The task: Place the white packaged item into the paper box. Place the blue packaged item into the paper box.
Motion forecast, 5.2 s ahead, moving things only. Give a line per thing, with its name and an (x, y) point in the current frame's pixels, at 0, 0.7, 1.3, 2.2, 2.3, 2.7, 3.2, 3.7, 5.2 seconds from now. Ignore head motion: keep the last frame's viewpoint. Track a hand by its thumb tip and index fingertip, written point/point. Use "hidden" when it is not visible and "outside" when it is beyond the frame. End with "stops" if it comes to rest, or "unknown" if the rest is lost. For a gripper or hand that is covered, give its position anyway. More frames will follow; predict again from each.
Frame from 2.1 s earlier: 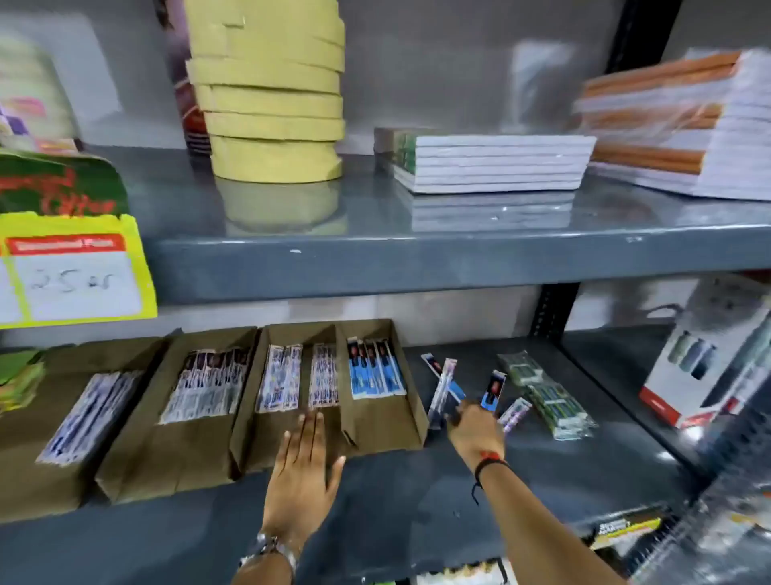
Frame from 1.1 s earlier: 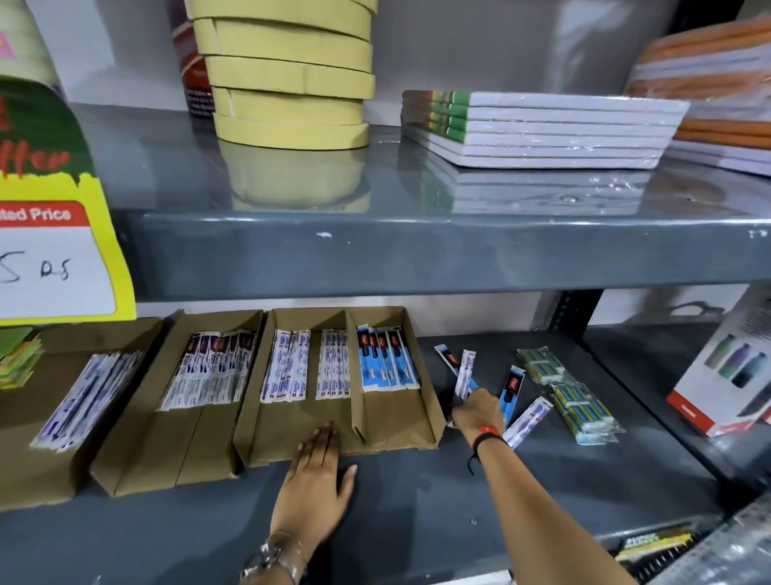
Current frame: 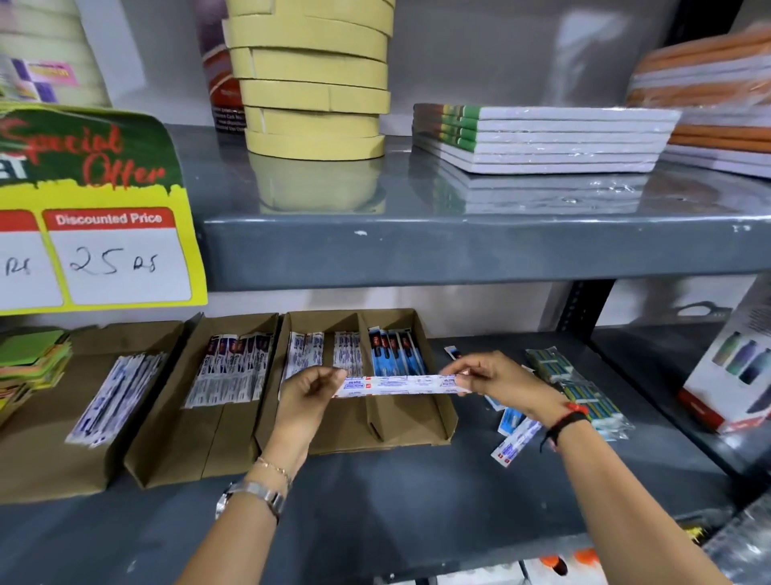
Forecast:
white pen packet: (401, 385) (337, 343) (316, 363) (315, 365) (315, 365) (315, 365) hidden hidden hidden
white pen packet: (519, 439) (519, 439) (519, 439) (522, 430) (525, 428) (493, 369) (406, 360) (361, 350) hidden
blue pen packet: (512, 417) (512, 417) (512, 417) (512, 417) (512, 417) (512, 417) (512, 417) (512, 417) (505, 398)
left hand: (344, 372)/(349, 373) (341, 441)/(317, 439) (341, 485)/(315, 445) (368, 445)/(343, 407) (371, 452)/(348, 414) (363, 425)/(340, 402) (349, 349)/(352, 356) (340, 433)/(318, 421) (383, 448)/(356, 410)
right hand: (454, 380)/(440, 377) (342, 363)/(343, 356) (344, 371)/(337, 378) (507, 434)/(545, 426) (516, 441)/(544, 429) (507, 385)/(503, 376) (453, 361)/(446, 352) (380, 359)/(376, 355) (510, 419)/(525, 422)

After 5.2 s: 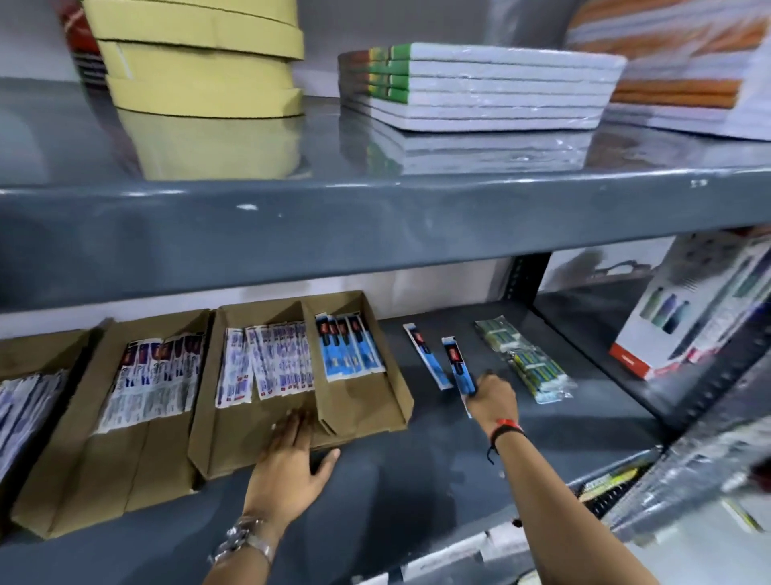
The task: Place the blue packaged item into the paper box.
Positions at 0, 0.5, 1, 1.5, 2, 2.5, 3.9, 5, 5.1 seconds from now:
blue pen packet: (460, 374) (432, 328) (373, 347) (379, 329) (364, 341) (365, 341) hidden hidden hidden
blue pen packet: (428, 356) (428, 356) (428, 356) (428, 356) (428, 356) (426, 353) (379, 330) (353, 341) (354, 342)
left hand: (339, 443)/(308, 406) (308, 396)/(293, 372) (308, 334)/(313, 334) (326, 425)/(294, 397) (343, 452)/(309, 406) (343, 447)/(308, 404) (342, 430)/(296, 391) (347, 361)/(331, 323) (357, 367)/(346, 329)
right hand: (466, 394)/(481, 394) (462, 339)/(456, 337) (426, 335)/(416, 332) (401, 355)/(398, 343) (362, 351)/(365, 346) (447, 377)/(448, 371) (406, 351)/(398, 343) (359, 380)/(354, 349) (364, 380)/(356, 351)

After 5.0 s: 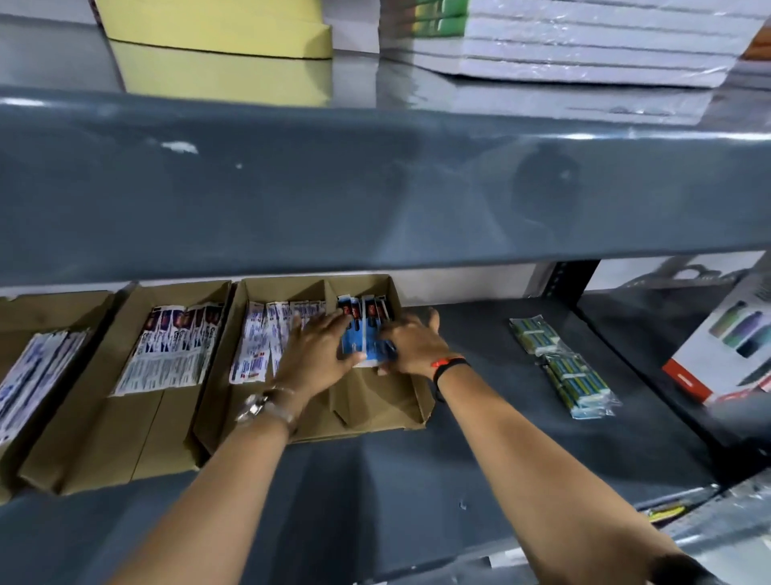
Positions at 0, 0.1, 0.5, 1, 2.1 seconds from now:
left hand: (365, 350)/(352, 307) (376, 357)/(368, 315) (373, 360)/(361, 342) (372, 344)/(364, 322) (273, 367)/(273, 360)
right hand: (377, 370)/(374, 336) (382, 370)/(377, 339) (388, 358)/(382, 343) (388, 348)/(382, 337) (299, 365)/(293, 357)

